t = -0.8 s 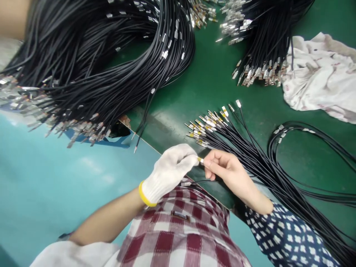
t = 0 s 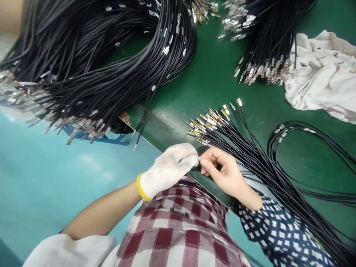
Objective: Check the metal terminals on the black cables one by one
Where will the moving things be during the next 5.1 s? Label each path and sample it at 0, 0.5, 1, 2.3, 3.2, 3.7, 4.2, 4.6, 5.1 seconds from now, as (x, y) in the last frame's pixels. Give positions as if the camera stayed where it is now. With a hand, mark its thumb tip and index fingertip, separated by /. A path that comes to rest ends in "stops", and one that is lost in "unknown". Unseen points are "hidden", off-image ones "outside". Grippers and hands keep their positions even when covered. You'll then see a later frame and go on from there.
left hand: (196, 157)/(193, 166) (208, 149)/(202, 157) (207, 147)/(201, 158) (203, 150)/(199, 159) (204, 121)/(207, 135) (199, 103)/(229, 129) (206, 104)/(235, 121) (206, 108)/(234, 124) (209, 107)/(230, 122)
right hand: (200, 159)/(201, 164) (205, 158)/(204, 170) (202, 158)/(202, 171) (200, 160)/(201, 173) (198, 158)/(196, 171) (194, 156)/(195, 167) (191, 155)/(195, 166) stops

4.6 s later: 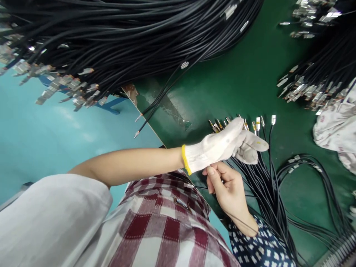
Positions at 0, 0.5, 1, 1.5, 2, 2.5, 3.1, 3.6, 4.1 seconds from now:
black cable with metal terminal: (209, 167) (209, 167) (212, 165) (209, 166) (207, 169) (199, 210) hidden hidden hidden
black cable with metal terminal: hidden hidden hidden hidden hidden hidden (223, 183) (217, 179) (214, 173)
left hand: (242, 118)/(271, 152) (244, 118)/(266, 148) (238, 113)/(265, 140) (246, 112)/(265, 148) (249, 115)/(261, 150) (205, 140)/(209, 141) (211, 171)/(208, 183) (213, 168)/(209, 177) (216, 169)/(206, 172)
right hand: (207, 166)/(204, 178) (207, 164)/(205, 178) (213, 168)/(205, 174) (209, 166)/(204, 175) (208, 167)/(203, 175) (214, 190)/(208, 181) (230, 186)/(225, 184) (221, 179)/(211, 189) (216, 175)/(212, 186)

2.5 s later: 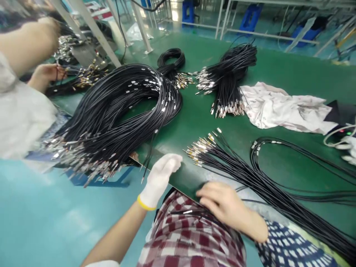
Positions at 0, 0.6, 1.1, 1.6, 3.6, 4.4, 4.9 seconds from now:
black cable with metal terminal: hidden (204, 181) (199, 180) (198, 178) (197, 176) stops
left hand: (174, 157)/(181, 158) (190, 175)/(194, 186) (192, 173)/(194, 182) (195, 174)/(194, 182) unknown
right hand: (202, 191)/(198, 188) (210, 181)/(208, 182) (200, 178)/(199, 190) (199, 179)/(201, 190) (195, 175)/(195, 184) stops

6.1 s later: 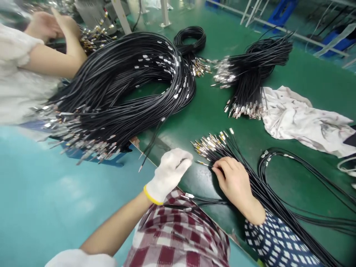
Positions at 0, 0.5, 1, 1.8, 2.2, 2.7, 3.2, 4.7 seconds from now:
black cable with metal terminal: (209, 165) (210, 177) (206, 176) (204, 175) (203, 173) (207, 174) (207, 172) (209, 171)
left hand: (188, 159)/(192, 161) (199, 169)/(198, 181) (200, 169)/(197, 180) (200, 169)/(198, 180) (202, 168)/(198, 180) (210, 164)/(204, 179) (210, 165)/(205, 178) (211, 163)/(205, 175)
right hand: (215, 167)/(216, 169) (215, 172)/(210, 175) (207, 175)/(205, 187) (204, 176)/(203, 188) (202, 174)/(203, 187) (209, 172)/(206, 187) (208, 171)/(209, 187) (210, 171)/(205, 183)

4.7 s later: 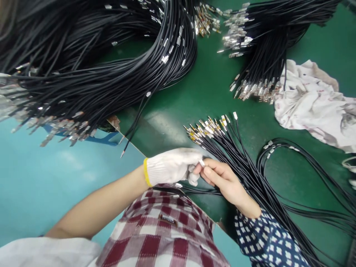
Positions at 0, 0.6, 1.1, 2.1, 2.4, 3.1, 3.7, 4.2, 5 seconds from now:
black cable with metal terminal: (202, 164) (199, 171) (201, 168) (201, 169) (202, 168) (206, 169) (205, 170) (207, 165) (192, 175)
left hand: (205, 156)/(196, 168) (218, 132)/(214, 148) (241, 131)/(256, 153) (246, 128)/(246, 168) (246, 128)/(246, 165) (256, 133)/(247, 166) (252, 136)/(245, 168) (248, 125)/(250, 158) (197, 205)/(193, 197)
right hand: (203, 166)/(196, 177) (200, 171)/(198, 185) (200, 166)/(200, 180) (201, 168)/(199, 182) (200, 168)/(198, 181) (204, 168)/(200, 180) (205, 168)/(200, 181) (206, 169)/(196, 172) (213, 152)/(214, 151)

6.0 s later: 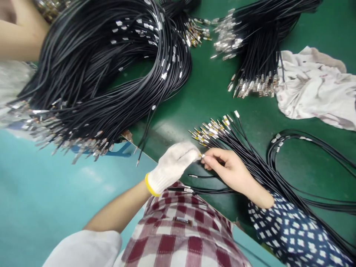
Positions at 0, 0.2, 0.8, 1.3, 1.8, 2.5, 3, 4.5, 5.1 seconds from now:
black cable with metal terminal: (203, 156) (200, 156) (199, 157) (201, 157) (200, 161) (199, 159) (199, 158) (206, 157) (216, 152)
left hand: (195, 151)/(197, 161) (193, 151)/(195, 161) (194, 153)/(188, 163) (197, 148)/(191, 162) (200, 155)/(191, 170) (200, 154)/(190, 170) (201, 151)/(191, 167) (211, 151)/(198, 163) (215, 144)/(205, 159)
right hand: (202, 158)/(203, 166) (203, 155)/(202, 161) (199, 157)/(199, 166) (204, 158)/(202, 166) (199, 160)/(200, 171) (199, 158)/(201, 171) (199, 156)/(202, 170) (206, 159)/(208, 171) (215, 156)/(211, 160)

